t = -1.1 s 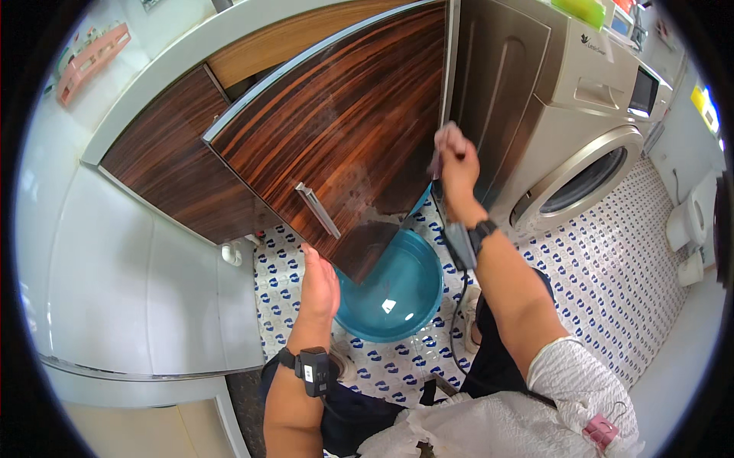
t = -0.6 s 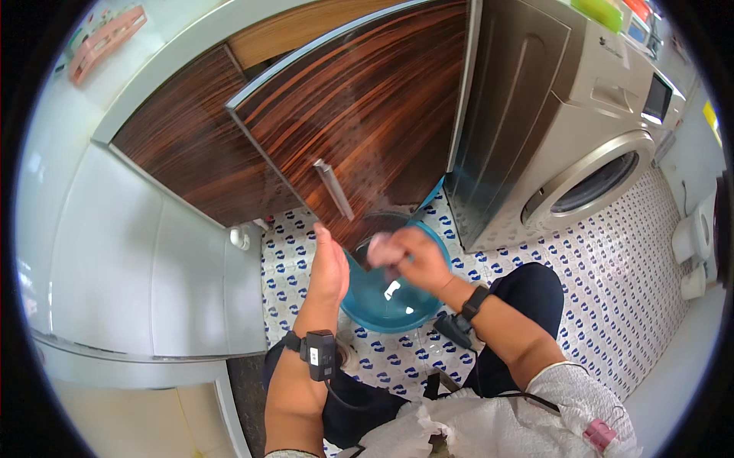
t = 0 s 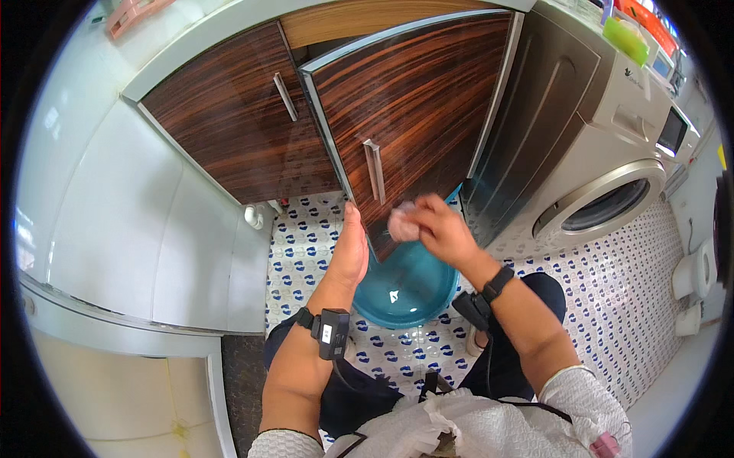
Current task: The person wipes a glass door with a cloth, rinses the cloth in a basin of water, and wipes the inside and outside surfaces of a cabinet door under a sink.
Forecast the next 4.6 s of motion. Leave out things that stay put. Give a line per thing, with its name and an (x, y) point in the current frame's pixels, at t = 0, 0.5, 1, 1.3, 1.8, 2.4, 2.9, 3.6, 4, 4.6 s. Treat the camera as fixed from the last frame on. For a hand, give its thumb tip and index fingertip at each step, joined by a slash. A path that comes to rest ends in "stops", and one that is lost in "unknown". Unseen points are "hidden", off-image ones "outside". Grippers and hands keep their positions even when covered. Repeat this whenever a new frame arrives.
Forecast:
pink and purple cloth: (403, 223) (386, 161) (424, 267) (488, 256) (515, 288) (538, 300) (546, 291) (533, 270) (424, 232) (357, 230)
dark wood-grain cabinet door: (407, 120) (425, 95) (446, 123) (505, 146) (544, 153) (538, 160) stops
left hand: (349, 200)/(364, 187) (362, 209)/(386, 194) (391, 229)/(414, 213) (447, 257)/(451, 221) (494, 288)/(507, 258) (471, 288)/(485, 284) (451, 284)/(466, 280) (428, 315)/(431, 300) (406, 373)/(410, 364) (427, 411)/(436, 412)
right hand: (425, 220)/(410, 209) (418, 174)/(403, 149) (445, 266)/(431, 260) (488, 247)/(480, 243) (528, 256)/(522, 261) (552, 277)/(544, 297) (561, 271)/(563, 290) (546, 245)/(549, 257) (425, 205)/(438, 217) (355, 211)/(366, 222)

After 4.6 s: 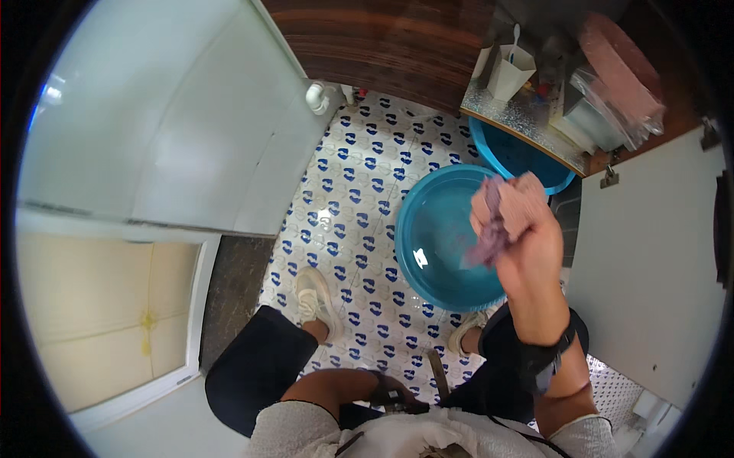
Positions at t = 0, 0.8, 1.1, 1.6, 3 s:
pink and purple cloth: (505, 214) (576, 212) (614, 212) (612, 207) outside
dark wood-grain cabinet door: (384, 48) (384, 48) (384, 48) outside (145, 75)
small folding stool: (427, 382) (412, 377) (412, 377) (412, 377) hidden
left hand: (414, 399)/(419, 400) (412, 328)/(414, 327) (438, 32)/(423, 4) outside (153, 156)/(141, 142)
right hand: (519, 185)/(523, 211) (593, 183)/(597, 210) (631, 185)/(628, 219) (633, 177)/(634, 201) outside

